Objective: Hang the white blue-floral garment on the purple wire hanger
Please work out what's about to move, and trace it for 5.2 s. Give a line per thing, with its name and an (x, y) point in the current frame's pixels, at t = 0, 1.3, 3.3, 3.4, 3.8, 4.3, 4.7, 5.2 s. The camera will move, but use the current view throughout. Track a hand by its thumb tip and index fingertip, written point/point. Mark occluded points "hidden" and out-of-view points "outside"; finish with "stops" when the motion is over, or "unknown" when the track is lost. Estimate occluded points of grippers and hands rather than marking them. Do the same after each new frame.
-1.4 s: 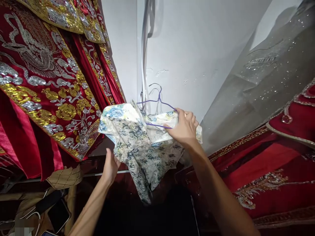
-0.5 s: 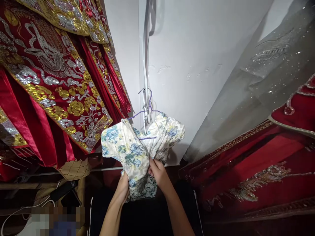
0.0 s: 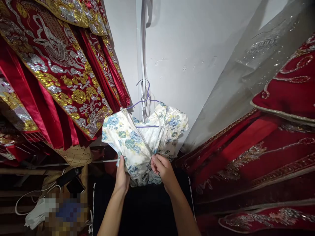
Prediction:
white blue-floral garment: (144, 146) (147, 145) (154, 156) (150, 154) (146, 149) (144, 147) (147, 141) (153, 138)
purple wire hanger: (146, 108) (146, 108) (146, 108) (146, 108) (146, 108) (146, 108) (160, 109) (146, 107)
left hand: (121, 157)/(127, 153) (151, 172)/(152, 175) (153, 134)/(154, 137) (151, 132)/(152, 134) (136, 150)/(134, 156) (123, 140)/(118, 147) (132, 117)/(136, 118) (122, 109)/(120, 111)
right hand: (152, 156)/(152, 167) (151, 115)/(150, 121) (159, 140)/(153, 145) unknown

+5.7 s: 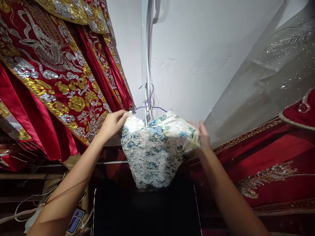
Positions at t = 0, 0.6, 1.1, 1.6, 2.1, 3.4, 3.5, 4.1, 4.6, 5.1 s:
white blue-floral garment: (155, 147) (166, 142) (167, 143) (152, 145) (141, 146) (145, 139) (146, 139) (148, 141) stops
purple wire hanger: (150, 111) (162, 102) (152, 102) (146, 105) (141, 107) (145, 111) stops
left hand: (129, 116)/(131, 115) (145, 112)/(145, 104) (142, 115)/(142, 104) unknown

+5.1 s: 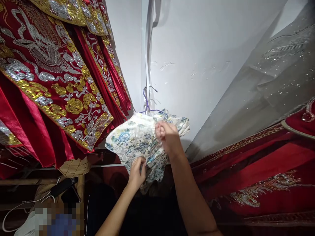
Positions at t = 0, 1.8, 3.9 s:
white blue-floral garment: (147, 146) (147, 171) (154, 155)
left hand: (145, 164)/(146, 167) (143, 147)/(148, 141) (124, 120)/(123, 120)

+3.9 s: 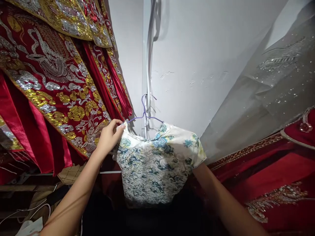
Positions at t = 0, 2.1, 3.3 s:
white blue-floral garment: (155, 163) (137, 154) (150, 147)
left hand: (125, 126)/(124, 126) (131, 165)/(131, 160) (150, 170)/(149, 168)
right hand: (183, 134)/(179, 132) (148, 158)/(149, 170) (150, 168)/(148, 174)

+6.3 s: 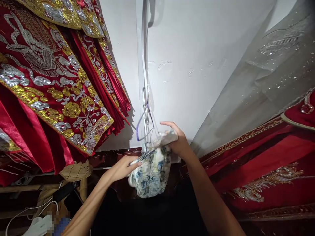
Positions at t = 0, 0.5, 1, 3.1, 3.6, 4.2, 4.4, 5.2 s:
white blue-floral garment: (153, 167) (143, 160) (143, 154) (131, 197) (144, 142) (140, 148) (133, 149) (153, 141)
purple wire hanger: (145, 121) (145, 121) (159, 119) (138, 146) (149, 102) (141, 115) stops
left hand: (143, 162)/(135, 170) (118, 157)/(117, 161) (126, 123)/(132, 118) (157, 146)/(158, 133) unknown
right hand: (164, 139)/(160, 127) (161, 134)/(162, 136) (165, 146)/(163, 145) (142, 148)/(144, 128) (159, 114)/(164, 97) (147, 151)/(147, 159) (146, 156)/(148, 165) (149, 168)/(151, 176)

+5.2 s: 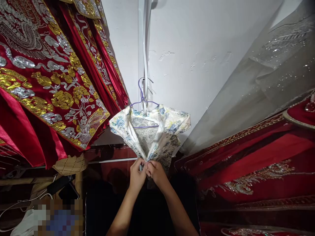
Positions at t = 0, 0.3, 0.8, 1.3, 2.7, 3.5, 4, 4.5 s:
white blue-floral garment: (150, 136) (145, 136) (140, 144) (135, 140) (139, 160) (138, 149) (153, 145) (148, 148)
purple wire hanger: (144, 110) (144, 110) (144, 110) (144, 110) (144, 110) (151, 113) (143, 105) (145, 106)
left hand: (146, 164)/(146, 168) (148, 162)/(147, 167) (141, 127)/(141, 120) (91, 126)/(98, 130) (117, 158)/(119, 162) (117, 116)/(124, 111) (115, 108)/(113, 111) (121, 110)/(121, 111)
right hand: (146, 163)/(147, 170) (149, 138)/(149, 143) (147, 121)/(143, 126) (142, 144)/(141, 151) (154, 125)/(154, 128) (165, 132)/(161, 119) (182, 119)/(180, 126) (189, 120)/(178, 122)

